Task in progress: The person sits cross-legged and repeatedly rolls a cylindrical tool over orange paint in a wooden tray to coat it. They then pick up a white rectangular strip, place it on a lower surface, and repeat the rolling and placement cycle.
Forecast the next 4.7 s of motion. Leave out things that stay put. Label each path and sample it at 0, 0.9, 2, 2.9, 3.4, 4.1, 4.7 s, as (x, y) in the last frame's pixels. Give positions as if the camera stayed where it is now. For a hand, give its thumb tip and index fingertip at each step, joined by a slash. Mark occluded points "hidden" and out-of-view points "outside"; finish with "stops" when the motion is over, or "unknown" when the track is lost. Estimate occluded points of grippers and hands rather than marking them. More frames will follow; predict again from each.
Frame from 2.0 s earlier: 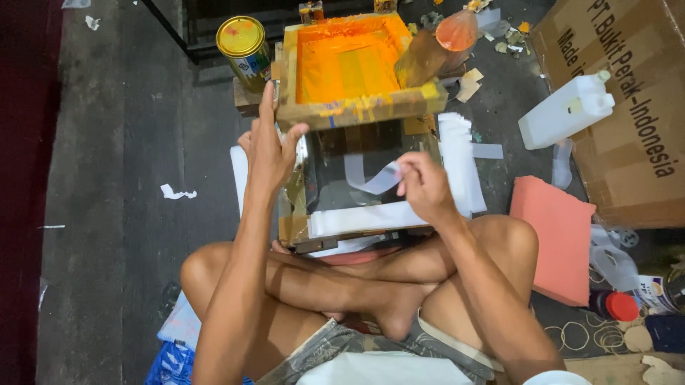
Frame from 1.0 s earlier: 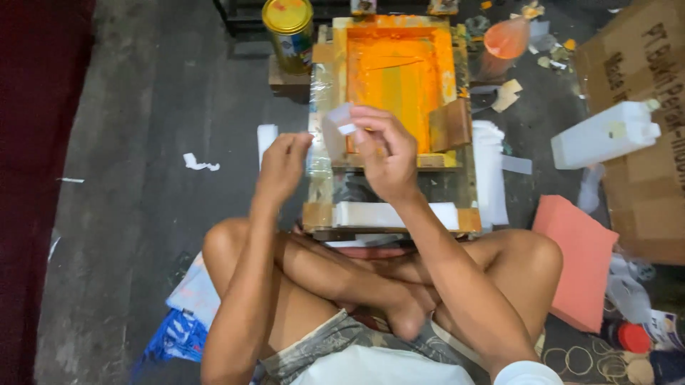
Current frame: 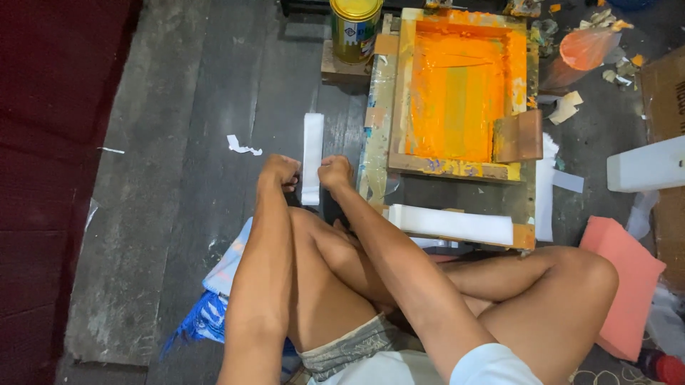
translucent white strip: hidden hidden hidden hidden hidden (459, 223) (473, 211)
left hand: (298, 168)/(300, 171) (309, 164)/(304, 169) (453, 237)/(460, 214) (423, 221)/(417, 192) (412, 198)/(429, 199) (447, 222)/(438, 211) (441, 207)/(444, 207)
right hand: (324, 168)/(322, 163) (323, 172)/(321, 167) (478, 236)/(483, 212) (481, 234)/(491, 209) (508, 216)/(499, 211) (477, 223)/(477, 215) (508, 213)/(508, 214)

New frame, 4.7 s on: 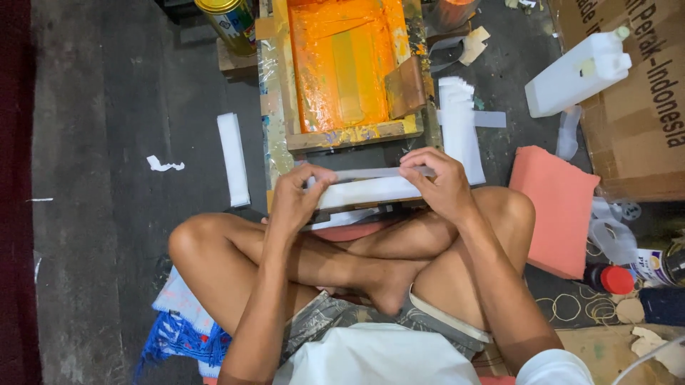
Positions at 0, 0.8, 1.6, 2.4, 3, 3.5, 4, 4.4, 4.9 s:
translucent white strip: (366, 173) (372, 164) (392, 151) (356, 161) (354, 162) (364, 170) (357, 164) (375, 152) (354, 162)
left hand: (333, 177)/(335, 176) (365, 170)/(364, 170) (320, 158)/(332, 153) (296, 169)/(308, 168) (296, 177)/(305, 167) (367, 175)/(365, 171) (309, 170)/(316, 169) (328, 161)/(336, 163) (298, 175)/(304, 180)
right hand: (400, 167)/(402, 167) (400, 157)/(391, 153) (384, 162)/(384, 142) (403, 144)/(393, 166) (414, 153)/(414, 135) (385, 161)/(383, 146) (420, 150)/(424, 135) (368, 167)/(361, 164) (429, 136)/(411, 129)

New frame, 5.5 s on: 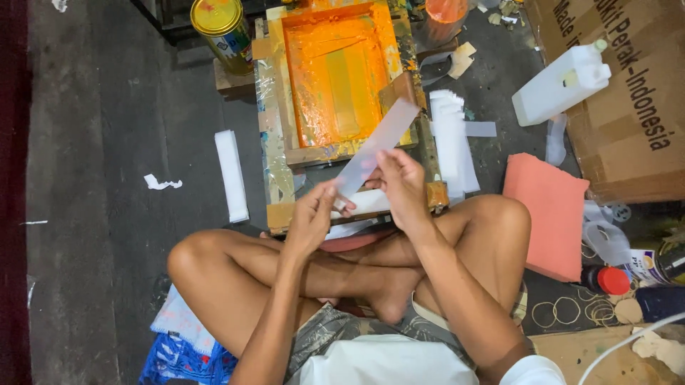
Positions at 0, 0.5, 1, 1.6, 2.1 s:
wooden screen-printing frame with orange paint: (339, 79) (339, 79) (339, 81) (336, 64) (334, 34)
translucent white strip: (375, 150) (384, 145) (392, 188) (377, 184) (350, 133)
left hand: (330, 189)/(346, 180) (358, 199)/(367, 200) (304, 172)/(295, 162) (283, 139)/(269, 120) (263, 86)/(250, 70)
right hand: (379, 154)/(373, 153) (391, 148)/(388, 139) (396, 172)/(393, 148) (380, 169)/(375, 160) (360, 175)/(354, 166)

